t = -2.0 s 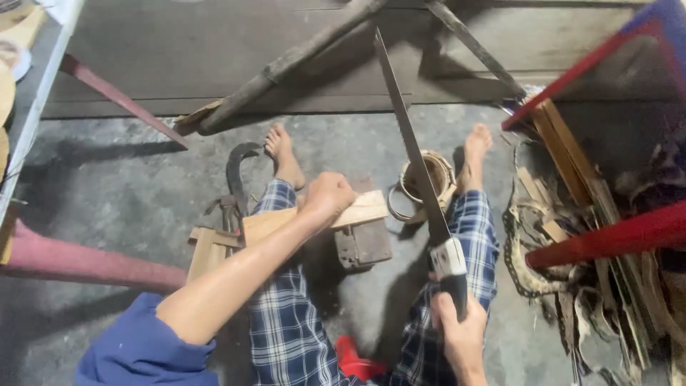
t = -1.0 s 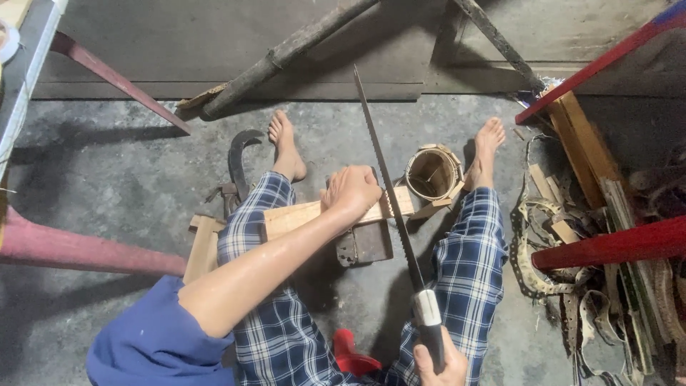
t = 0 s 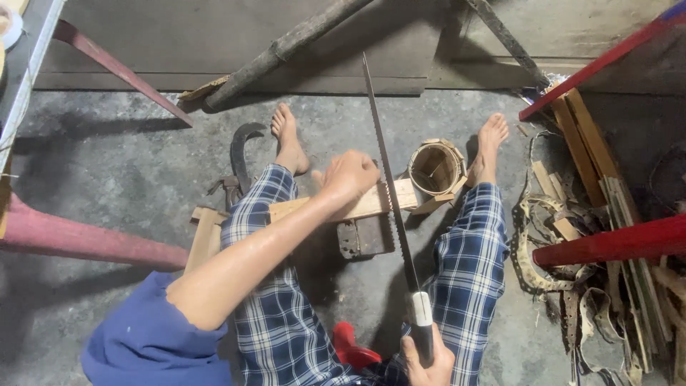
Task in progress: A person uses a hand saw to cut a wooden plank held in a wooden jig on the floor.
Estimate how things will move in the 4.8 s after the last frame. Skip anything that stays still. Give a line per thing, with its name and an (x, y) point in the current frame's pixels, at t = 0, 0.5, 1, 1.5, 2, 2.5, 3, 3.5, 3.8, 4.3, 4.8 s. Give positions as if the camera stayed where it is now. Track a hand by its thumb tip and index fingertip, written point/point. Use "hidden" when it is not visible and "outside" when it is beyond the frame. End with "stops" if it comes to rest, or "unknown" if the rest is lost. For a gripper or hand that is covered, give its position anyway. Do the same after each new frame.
hand saw with black and white handle: (400, 227) (404, 232) (405, 224) (407, 227) (407, 224) (408, 221) (407, 216) (408, 218) (409, 215) (412, 225) (402, 210)
left hand: (370, 177)/(367, 186) (340, 188)/(331, 198) (338, 182)/(321, 211) (334, 178)/(333, 183) (364, 186)/(367, 187) stops
right hand: (406, 336)/(414, 312) (410, 338)/(410, 321) (412, 333)/(416, 318) (415, 339)/(417, 327) (416, 338)/(431, 314) (422, 330)/(432, 321) (420, 324)/(429, 321) (421, 330)/(432, 324) (420, 323)/(424, 324) (423, 337)/(430, 338) (414, 319)/(419, 317)

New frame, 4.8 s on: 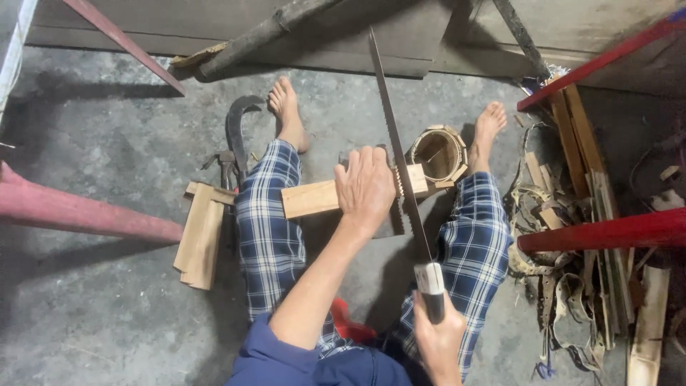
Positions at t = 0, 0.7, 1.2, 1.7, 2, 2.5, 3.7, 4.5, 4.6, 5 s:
hand saw with black and white handle: (408, 193) (415, 198) (419, 205) (416, 208) (412, 197) (419, 210) (419, 218) (419, 217) (417, 210) (419, 211)
right hand: (416, 296)/(419, 294) (419, 305)/(422, 309) (425, 315)/(428, 326) (421, 318)/(426, 325) (419, 307)/(424, 304) (421, 318)/(427, 316) (426, 331)/(432, 342) (429, 329)/(434, 340) (428, 320)/(433, 335) (429, 325)/(434, 332)

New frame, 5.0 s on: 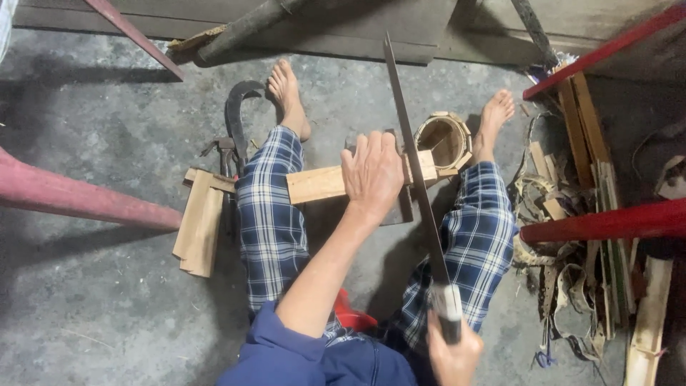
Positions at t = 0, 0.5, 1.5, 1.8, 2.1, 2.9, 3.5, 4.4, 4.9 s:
hand saw with black and white handle: (422, 202) (416, 187) (425, 208) (419, 185) (427, 219) (428, 223) (415, 175) (414, 170) (420, 201)
right hand: (431, 317)/(436, 324) (424, 296)/(428, 305) (431, 319)/(441, 322) (426, 303)/(430, 315) (431, 334)/(441, 335) (430, 337)/(443, 340) (421, 286)/(425, 283) (419, 287)/(422, 293) (425, 316)/(434, 316)

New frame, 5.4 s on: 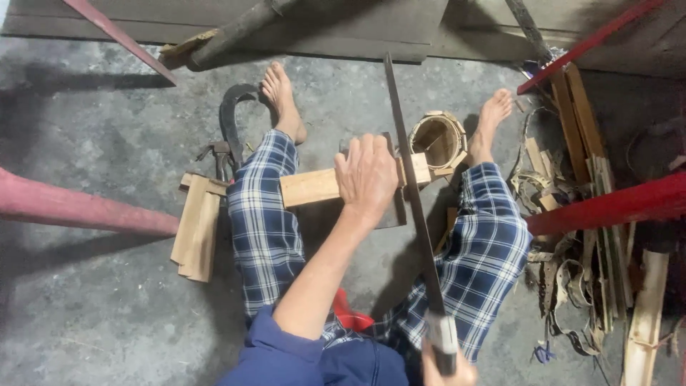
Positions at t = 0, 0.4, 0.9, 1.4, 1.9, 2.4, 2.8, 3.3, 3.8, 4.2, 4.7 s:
hand saw with black and white handle: (421, 225) (419, 211) (418, 228) (417, 229) (411, 232) (415, 231) (418, 233) (412, 235) (409, 240) (416, 241) (419, 250)
right hand: (422, 340)/(435, 343) (425, 325)/(440, 323) (422, 342)/(439, 335) (417, 341)/(425, 340) (417, 343)/(429, 322) (419, 340)/(434, 316) (425, 336)/(438, 313) (417, 340)/(427, 310) (401, 336)/(411, 313) (397, 315)/(412, 288) (432, 338)/(434, 329)

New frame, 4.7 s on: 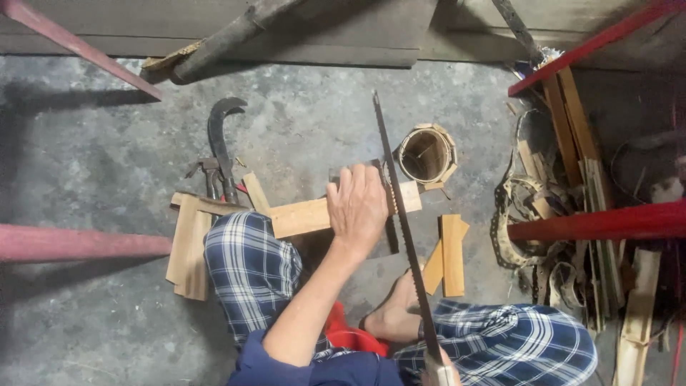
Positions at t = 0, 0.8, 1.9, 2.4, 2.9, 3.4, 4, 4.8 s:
hand saw with black and white handle: (413, 262) (411, 242) (398, 207) (399, 212) (403, 225) (400, 221) (399, 207) (402, 221)
right hand: (427, 351)/(430, 341) (460, 341)/(451, 345) (406, 318)/(413, 309) (409, 327)/(419, 308) (412, 340)/(431, 320) (408, 333)/(417, 315) (408, 317)/(414, 307) (411, 333)/(430, 313)

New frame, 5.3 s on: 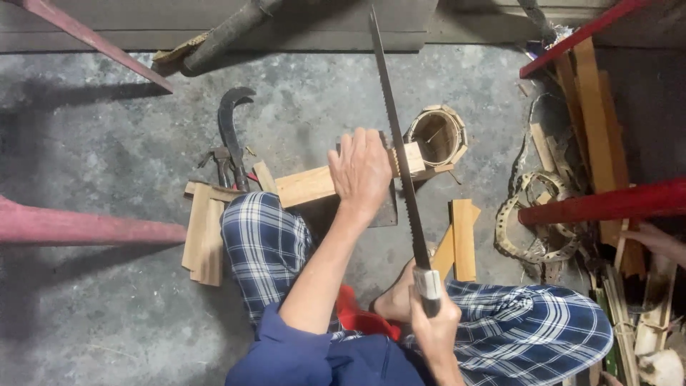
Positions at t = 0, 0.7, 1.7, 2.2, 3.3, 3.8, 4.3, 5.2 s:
hand saw with black and white handle: (405, 178) (415, 217) (403, 166) (401, 164) (411, 219) stops
left hand: (367, 148)/(376, 157) (369, 146)/(375, 155) (368, 146)/(374, 155) (366, 144)/(374, 153) (379, 229)/(372, 218) (405, 304)/(398, 268) outside/(561, 381) (328, 235)/(377, 218)
right hand: (412, 291)/(418, 299) (417, 327)/(434, 311) (404, 278)/(409, 286) (403, 275)/(409, 277) (416, 328)/(432, 307) (413, 326)/(428, 300) stops

